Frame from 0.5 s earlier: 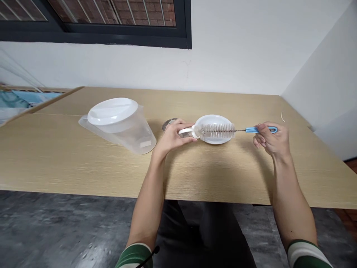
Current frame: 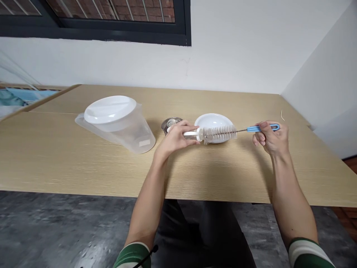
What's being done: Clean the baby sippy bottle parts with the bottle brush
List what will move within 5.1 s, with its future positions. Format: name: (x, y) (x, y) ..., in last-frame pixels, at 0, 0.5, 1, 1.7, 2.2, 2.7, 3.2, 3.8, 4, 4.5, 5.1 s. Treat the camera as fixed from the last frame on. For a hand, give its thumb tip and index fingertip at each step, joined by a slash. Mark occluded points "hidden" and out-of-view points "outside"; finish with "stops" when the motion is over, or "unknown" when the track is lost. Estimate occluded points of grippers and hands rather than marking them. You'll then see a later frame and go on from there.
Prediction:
left hand: (201, 143)/(201, 129) (199, 143)/(201, 129) (201, 144)/(201, 131) (202, 142)/(200, 128) (198, 139)/(197, 125) (199, 142)/(198, 129) (199, 140)/(197, 125) (198, 136)/(199, 125) (198, 137)/(199, 125) (199, 139)/(196, 123) (199, 138)/(196, 123)
right hand: (260, 122)/(256, 128) (256, 118)/(252, 127) (260, 124)/(251, 128) (260, 114)/(257, 124) (254, 119)/(249, 129) (253, 126)/(251, 135) (254, 129)/(254, 138) (249, 125)/(252, 136) (249, 126)/(252, 137) (251, 133)/(249, 140) (246, 136)/(244, 132)

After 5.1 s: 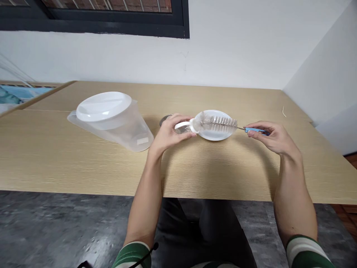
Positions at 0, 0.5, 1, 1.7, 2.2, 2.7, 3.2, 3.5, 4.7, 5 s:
bottle brush with blue handle: (233, 126) (233, 132) (232, 135) (227, 139) (224, 137) (221, 137) (223, 138) (222, 138) (233, 118) (245, 116)
clear sippy bottle with white handles: (185, 127) (185, 129) (190, 134) (194, 137) (190, 136) (189, 135) (192, 137) (191, 137) (197, 138) (209, 146)
left hand: (198, 136)/(195, 120) (198, 140)/(195, 122) (201, 143)/(200, 128) (202, 144)/(205, 132) (200, 144)/(202, 131) (200, 144)/(200, 130) (202, 145)/(203, 132) (201, 145)/(203, 131) (202, 144)/(202, 127) (213, 154)/(214, 137)
right hand: (247, 133)/(245, 129) (246, 137)/(243, 135) (245, 139)/(241, 137) (239, 142)/(235, 143) (235, 140)/(232, 142) (232, 140)/(229, 140) (232, 141)/(229, 143) (233, 141)/(229, 142) (243, 124)/(244, 124) (250, 123)/(249, 125)

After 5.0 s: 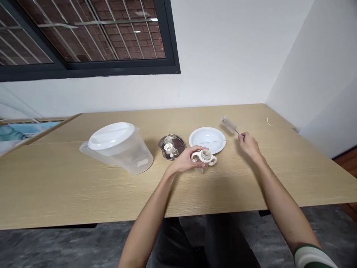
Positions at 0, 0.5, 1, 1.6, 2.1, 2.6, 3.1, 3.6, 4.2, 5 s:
bottle brush with blue handle: (234, 130) (229, 143) stops
clear sippy bottle with white handles: (204, 160) (204, 159) (188, 145) (190, 139) (197, 137) (199, 135) (199, 135) (188, 146) (193, 162) (192, 162)
left hand: (208, 167)/(208, 151) (207, 167)/(206, 148) (186, 140)/(187, 135) (192, 143)/(194, 135) (198, 137)/(199, 140) (200, 135)/(200, 137) (197, 138)/(202, 138) (193, 149)/(186, 136) (196, 167)/(190, 151) (163, 130)/(165, 142)
right hand: (239, 135)/(239, 137) (230, 150)/(234, 152) (231, 143)/(235, 148) (238, 135)/(239, 142) stops

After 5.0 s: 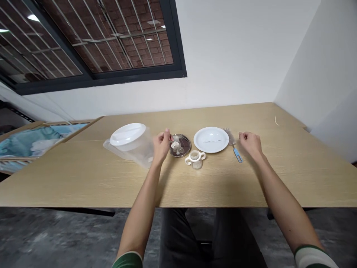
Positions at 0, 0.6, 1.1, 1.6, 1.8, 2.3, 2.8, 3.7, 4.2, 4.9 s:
clear straw with white weight: (178, 149) (178, 149) (179, 148) (179, 143) (182, 136) (193, 141) (195, 148) (197, 153) stops
left hand: (169, 129)/(172, 140) (177, 139)/(175, 142) (177, 144)/(174, 145) (177, 139)/(176, 143) (181, 134)/(181, 138) (194, 140)/(193, 143) (195, 149)/(194, 152) (177, 137)/(178, 144) (179, 148)/(179, 141) (181, 146)/(182, 145)

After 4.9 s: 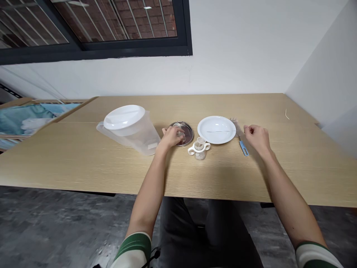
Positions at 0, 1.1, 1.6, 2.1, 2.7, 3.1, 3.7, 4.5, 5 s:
white collar with clear nipple: (180, 134) (177, 134) (183, 129) (186, 129) (186, 129) (185, 129) (187, 125) (194, 126) (193, 125)
left hand: (183, 135)/(184, 133) (180, 137)/(177, 132) (188, 133)/(184, 127) (191, 133)/(185, 127) (190, 133)/(183, 129) (189, 131)/(185, 125) (191, 132)/(186, 117) (198, 133)/(192, 120) (196, 131)/(189, 120)
right hand: (245, 127)/(248, 136) (245, 127)/(247, 136) (245, 127)/(246, 136) (244, 127)/(247, 136) (244, 128)/(246, 136) (243, 128)/(247, 137) (242, 126)/(244, 134) (199, 128)/(195, 124) (198, 127)/(194, 122)

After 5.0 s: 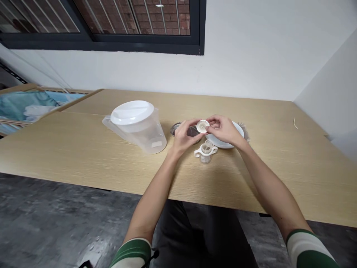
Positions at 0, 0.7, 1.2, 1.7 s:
left hand: (206, 134)/(199, 121) (206, 135)/(200, 123) (206, 136)/(205, 126) (209, 136)/(198, 121)
right hand: (207, 129)/(204, 124) (207, 132)/(207, 128) (205, 129)/(210, 129) (214, 114)/(213, 121)

